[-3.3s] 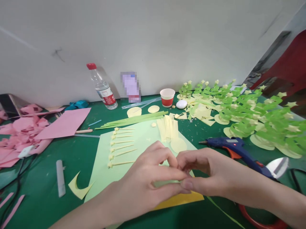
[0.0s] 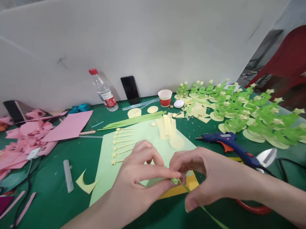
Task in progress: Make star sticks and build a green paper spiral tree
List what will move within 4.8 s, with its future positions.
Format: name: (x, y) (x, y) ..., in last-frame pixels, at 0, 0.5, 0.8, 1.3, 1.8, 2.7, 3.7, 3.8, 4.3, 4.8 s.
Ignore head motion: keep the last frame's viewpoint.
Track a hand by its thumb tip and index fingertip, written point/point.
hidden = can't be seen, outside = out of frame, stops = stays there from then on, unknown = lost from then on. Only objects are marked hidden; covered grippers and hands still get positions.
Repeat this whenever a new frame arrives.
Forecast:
green paper strip: (178, 182) (174, 177) (177, 180) (174, 173) (179, 180) (175, 184) (174, 179) (176, 183) (172, 179) (172, 182)
left hand: (172, 175)/(186, 180) (178, 175)/(179, 184) (177, 175)/(180, 184) (175, 169)/(181, 175) (177, 178)/(180, 186) (179, 183)/(180, 191) (183, 181)/(176, 188) (181, 186)/(183, 194) (177, 173)/(170, 183) (184, 182)/(170, 184)
right hand: (182, 214)/(173, 188) (169, 185)/(174, 185) (180, 201)/(174, 188) (170, 179)/(172, 182) (173, 190)/(175, 186) (174, 194)/(177, 187) (168, 185)/(177, 185) (172, 187)/(179, 188) (167, 183)/(173, 184) (178, 206)/(176, 191)

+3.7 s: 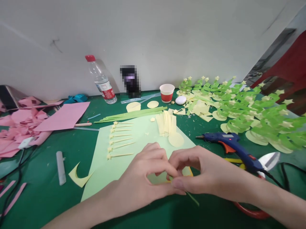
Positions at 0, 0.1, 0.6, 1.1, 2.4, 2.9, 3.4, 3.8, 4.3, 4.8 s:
green paper strip: (173, 180) (174, 185) (170, 181) (170, 183) (174, 178) (178, 181) (163, 180) (170, 176) (171, 163) (171, 164)
left hand: (182, 183)/(174, 190) (179, 188)/(182, 198) (176, 173)/(167, 184) (183, 185)/(167, 186) (178, 175)/(176, 181) (184, 189)/(182, 191) (181, 182)/(165, 186) (181, 175)/(176, 178) (173, 166)/(169, 172) (174, 170)/(168, 177)
right hand: (165, 187)/(175, 188) (170, 190)/(177, 190) (165, 185)/(171, 186) (175, 211)/(174, 193) (180, 193)/(184, 189) unknown

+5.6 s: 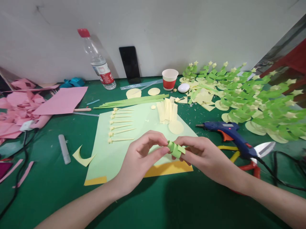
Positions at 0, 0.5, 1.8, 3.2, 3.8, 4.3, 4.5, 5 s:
green paper strip: (176, 149) (179, 156) (170, 161) (167, 161) (174, 150) (176, 150) (178, 149) (184, 141)
left hand: (168, 147)/(169, 148) (176, 157)/(173, 148) (170, 153)/(178, 143) (157, 133)/(154, 130) (171, 152)/(171, 141) (172, 155)/(175, 139) (165, 147)/(170, 138) (161, 143)/(158, 142)
right hand: (177, 152)/(172, 161) (176, 155)/(176, 164) (170, 156)/(176, 161) (180, 198)/(193, 198) (177, 158)/(175, 154) (175, 160)/(181, 162) (176, 157)/(182, 158) (195, 147)/(191, 147)

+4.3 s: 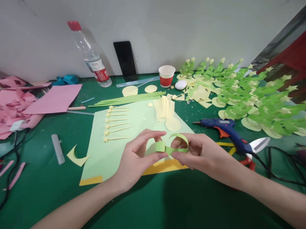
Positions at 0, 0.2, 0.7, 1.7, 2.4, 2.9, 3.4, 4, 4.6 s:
green paper strip: (172, 148) (174, 146) (180, 139) (188, 133) (200, 120) (199, 125) (198, 114) (170, 153) (185, 153)
left hand: (168, 153)/(171, 137) (161, 144)/(166, 136) (157, 141)/(153, 140) (156, 159)/(171, 130) (168, 157)/(184, 176) (155, 136)/(147, 153) (152, 133)/(149, 135) (159, 145)/(163, 138) (164, 150)/(164, 146)
right hand: (170, 158)/(177, 159) (172, 155)/(178, 155) (191, 144)/(187, 145) (201, 129)/(198, 134) (214, 109)/(231, 114) (210, 117)/(217, 122) (212, 113)/(237, 121) (178, 150)/(167, 127) (177, 148)/(177, 150)

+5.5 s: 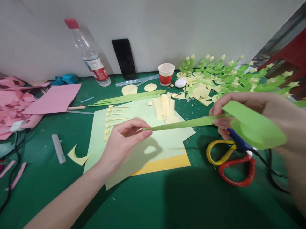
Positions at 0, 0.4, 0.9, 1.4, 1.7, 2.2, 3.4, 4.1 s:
green paper strip: (220, 118) (230, 115) (164, 138) (173, 152) (173, 131) (186, 137) (161, 162) (163, 186)
left hand: (152, 134)/(149, 131) (153, 125)/(153, 128) (160, 137)/(162, 133) (166, 148)/(174, 137) (165, 147)/(168, 140) (142, 138)/(150, 117) (168, 146)/(169, 156) (176, 173)/(179, 189)
right hand: (213, 127)/(215, 123) (214, 116)/(216, 113) (190, 137)/(171, 134) (175, 145)/(175, 144) (186, 131)/(187, 132) (182, 137)/(186, 138) (183, 147)/(175, 151) (181, 167)/(171, 173)

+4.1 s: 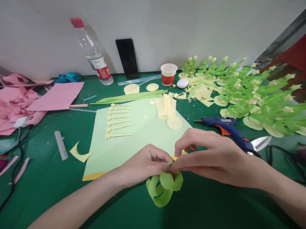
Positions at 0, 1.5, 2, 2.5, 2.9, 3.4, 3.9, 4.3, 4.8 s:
green paper strip: (165, 183) (175, 144) (176, 156) (196, 164) (182, 167) (177, 170) (184, 176) (182, 177) (184, 173)
yellow paper star stick: (119, 135) (119, 135) (119, 135) (119, 135) (119, 135) (119, 135) (119, 135) (105, 140) hidden
left hand: (178, 172)/(181, 186) (167, 134)/(180, 139) (176, 161)/(181, 151) (173, 154)/(181, 147) (179, 159)/(177, 156) (182, 163)/(178, 168) (188, 178)/(185, 182) (186, 183)/(186, 184) (185, 178)/(182, 178)
right hand: (183, 164)/(173, 171) (178, 141)/(184, 142) (180, 143)/(183, 146) (183, 157)/(185, 153) (175, 157)/(177, 154) (180, 151)/(176, 148) (125, 136)/(128, 135) (112, 141)/(113, 134) (167, 139)/(172, 142)

